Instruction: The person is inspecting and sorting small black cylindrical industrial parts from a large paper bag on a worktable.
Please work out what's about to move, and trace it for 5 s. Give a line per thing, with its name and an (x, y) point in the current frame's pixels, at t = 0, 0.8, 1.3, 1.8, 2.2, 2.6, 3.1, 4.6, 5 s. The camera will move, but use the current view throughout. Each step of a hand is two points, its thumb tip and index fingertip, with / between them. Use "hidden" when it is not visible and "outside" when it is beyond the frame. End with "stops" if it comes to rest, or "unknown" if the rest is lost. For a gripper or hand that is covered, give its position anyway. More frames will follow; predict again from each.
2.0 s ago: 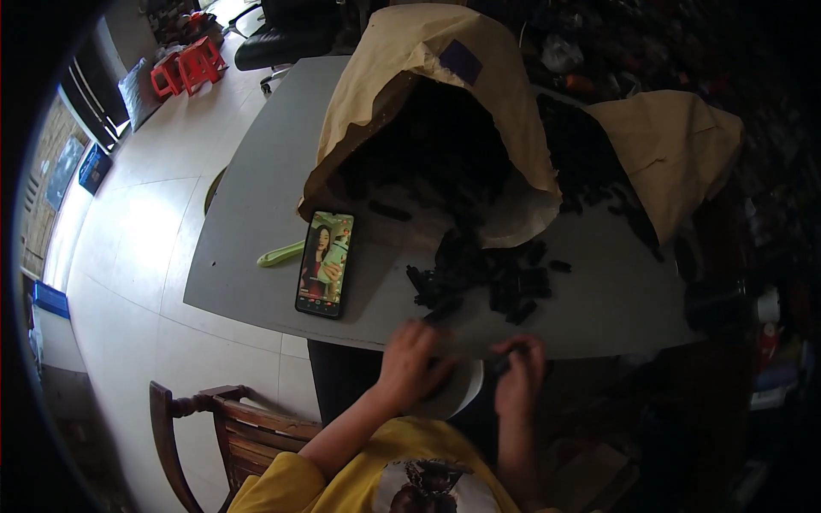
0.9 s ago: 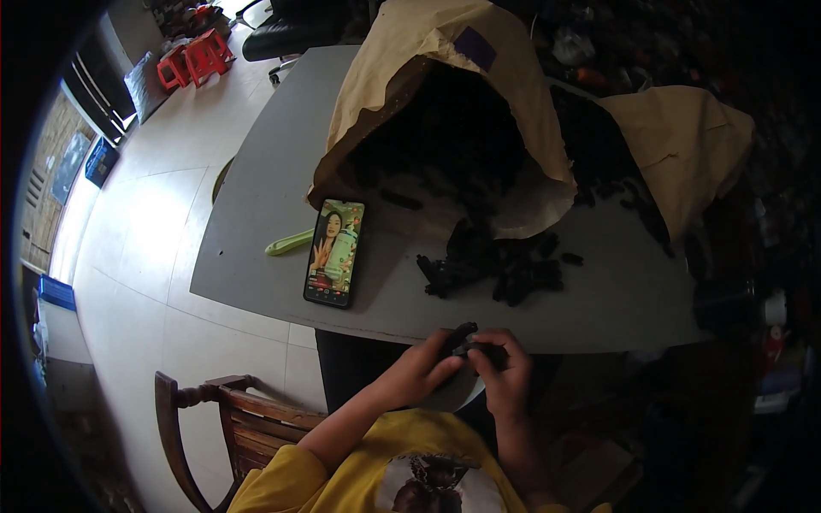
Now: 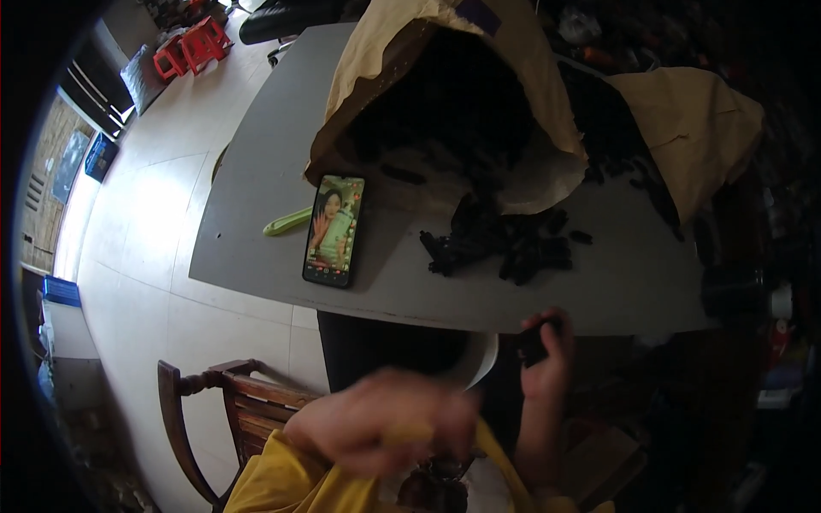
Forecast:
short black plastic part: (532, 344) (534, 351) (534, 350) (547, 318) (524, 286) (552, 297) (477, 321) (489, 341) (476, 355)
long black plastic part: hidden hidden hidden hidden hidden hidden (449, 288) (467, 324) (446, 353)
left hand: (440, 433)/(475, 399) outside (444, 512)/outside (312, 270)/(321, 231) (424, 259)/(440, 240) (423, 273)/(425, 257) (427, 291)/(439, 285) (458, 347)/(459, 318) (447, 365)/(453, 340)
right hand: (539, 327)/(544, 312) (545, 328)/(543, 317) (545, 329)/(541, 319) (539, 311)/(541, 296) (519, 284)/(525, 272) (540, 295)/(548, 283) (463, 321)/(464, 305) (472, 338)/(482, 313) (461, 355)/(464, 343)

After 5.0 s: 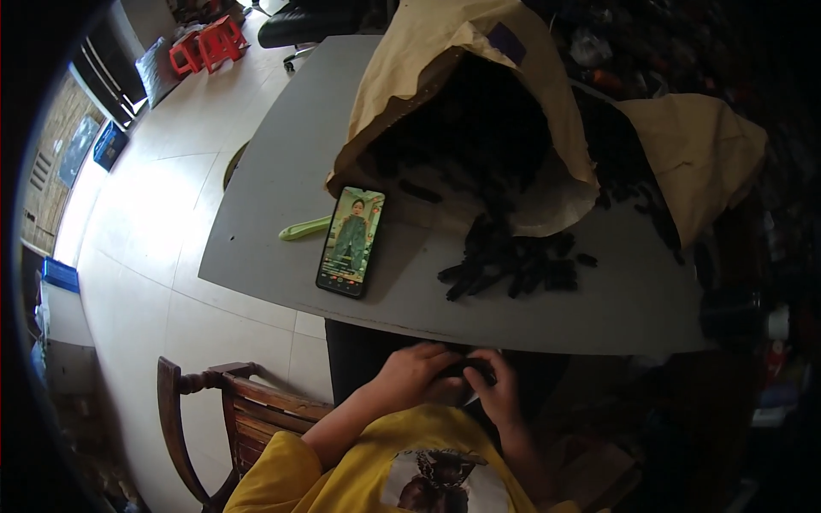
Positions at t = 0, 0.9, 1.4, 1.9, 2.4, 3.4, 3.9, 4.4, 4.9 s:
long black plastic part: hidden (455, 286) (455, 286) (422, 292) (440, 314) (475, 355) hidden hidden hidden
short black plastic part: hidden (517, 309) (514, 310) (524, 310) (503, 334) (493, 349) hidden hidden hidden
long black plastic part: hidden (487, 295) (487, 295) (487, 295) (487, 295) (487, 295) (493, 292) (476, 304) (457, 318)
short black plastic part: hidden hidden hidden hidden hidden hidden (543, 357) (557, 321) (551, 308)
left hand: (455, 379)/(462, 354) (437, 305)/(442, 284) (410, 280)/(415, 258) (427, 297)/(424, 287) (444, 328)/(447, 303) (477, 374)/(476, 350) (488, 313)/(484, 286) (452, 312)/(458, 290) (461, 327)/(453, 312)
right hand: (467, 369)/(471, 358) (511, 303)/(517, 292) (509, 305)/(517, 294) (516, 304)/(523, 294) (518, 331)/(512, 321) (487, 352)/(492, 345) (552, 340)/(553, 336) (544, 311)/(546, 308) (542, 309)/(545, 306)

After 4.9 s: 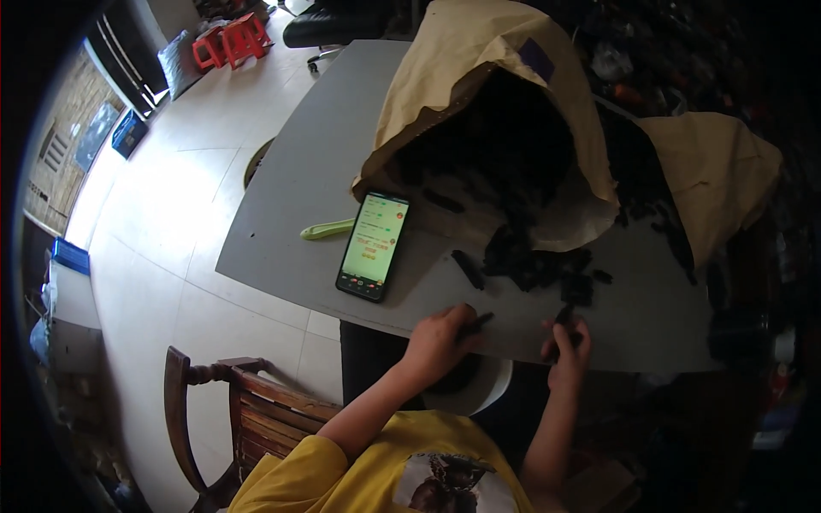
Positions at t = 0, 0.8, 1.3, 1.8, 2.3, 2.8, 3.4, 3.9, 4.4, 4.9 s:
long black plastic part: (473, 326) (504, 343) (504, 355) hidden hidden hidden hidden hidden hidden hidden
short black plastic part: (564, 321) (533, 369) (533, 371) hidden hidden hidden hidden hidden hidden hidden
long black plastic part: (468, 268) (468, 268) (468, 268) (469, 265) (467, 283) (508, 332) (507, 354) (491, 371) hidden hidden
short black plastic part: hidden hidden hidden (561, 357) (572, 315) (535, 351) (525, 368) (512, 376) hidden hidden
left hand: (476, 335)/(469, 320) (501, 366)/(497, 341) (499, 377)/(507, 349) (470, 299)/(474, 274) (461, 298)/(463, 284) (495, 356)/(496, 330) (490, 377)/(494, 347) (479, 386)/(487, 362) (496, 290)/(503, 271) (477, 299)/(481, 282)
right hand: (556, 321)/(559, 318) (516, 364)/(519, 357) (512, 361)/(521, 341) (577, 337)/(578, 331) (570, 319)/(581, 306) (516, 348)/(520, 345) (503, 366)/(510, 340) (492, 375)/(499, 366) (564, 311)/(564, 307) (536, 315)/(546, 297)

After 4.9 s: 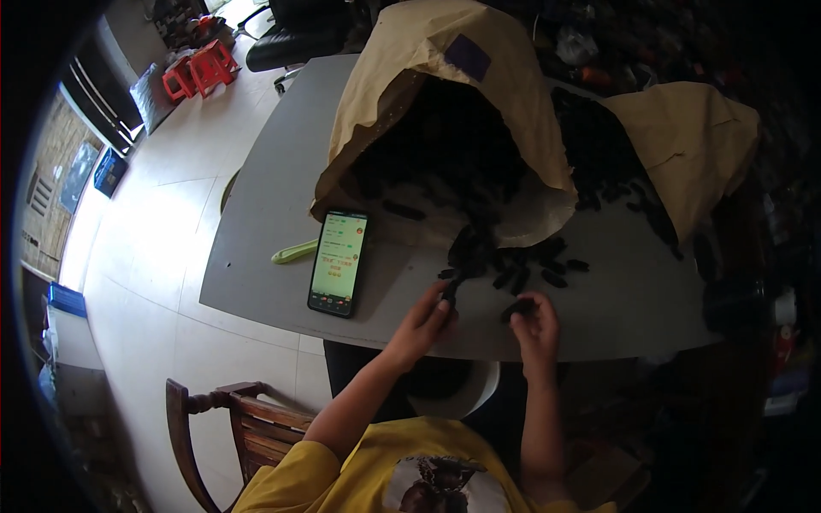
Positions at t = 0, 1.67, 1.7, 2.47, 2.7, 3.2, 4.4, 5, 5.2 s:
long black plastic part: hidden hidden hidden (480, 329) (487, 331) (500, 348) hidden hidden hidden
short black plastic part: (553, 278) (556, 289) (556, 289) (500, 344) (508, 349) (517, 355) hidden hidden hidden
long black plastic part: hidden hidden hidden hidden hidden hidden (486, 325) (460, 369) hidden
short black plastic part: hidden hidden hidden (521, 281) (521, 281) (521, 281) (518, 346) (488, 374) hidden
left hand: (449, 306)/(454, 288) (457, 288)/(459, 273) (456, 289)/(458, 274) (483, 356)/(481, 320) (485, 359)/(486, 321) (487, 365)/(503, 332) (483, 349)/(485, 317) (455, 376)/(462, 354) (457, 299)/(458, 279)
right hand: (513, 314)/(521, 295) (552, 291)/(561, 280) (553, 291)/(562, 282) (496, 345)/(490, 331) (497, 347)/(505, 326) (503, 352)/(508, 335) (493, 346)/(500, 328) (464, 378)/(472, 362) (486, 347)/(487, 327)

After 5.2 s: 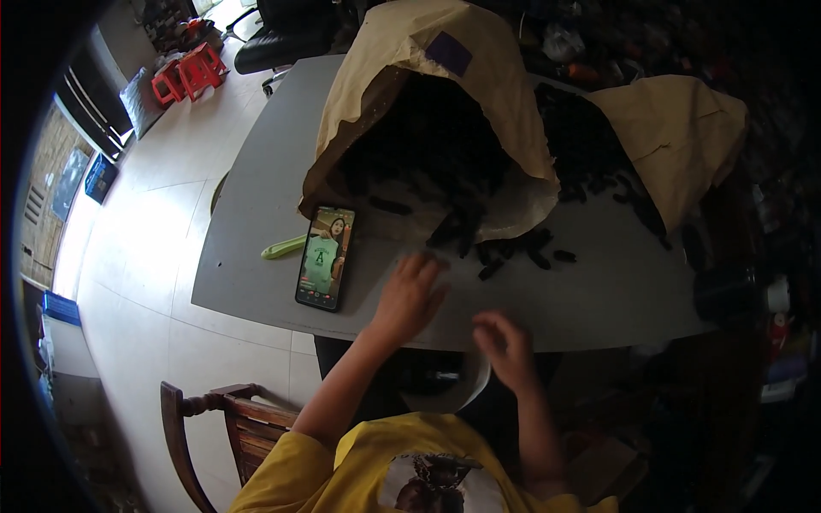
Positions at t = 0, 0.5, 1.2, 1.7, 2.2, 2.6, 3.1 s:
long black plastic part: hidden (421, 247) (450, 304) (469, 325) (466, 334) hidden hidden
short black plastic part: (490, 269) (498, 285) (478, 317) (490, 334) (488, 328) hidden hidden
long black plastic part: hidden (437, 251) (440, 272) stops
left hand: (444, 291)/(444, 272) (424, 257)/(423, 243) (456, 313)/(459, 299) (470, 346)/(474, 314) (464, 353)/(470, 326) (315, 293)/(309, 272) (364, 305)/(307, 266)
right hand: (475, 338)/(475, 319) (497, 290)/(503, 275) (491, 315)/(490, 305) (477, 340)/(484, 331) (481, 332)/(487, 313) (498, 266)/(500, 255) (489, 266)/(499, 249)

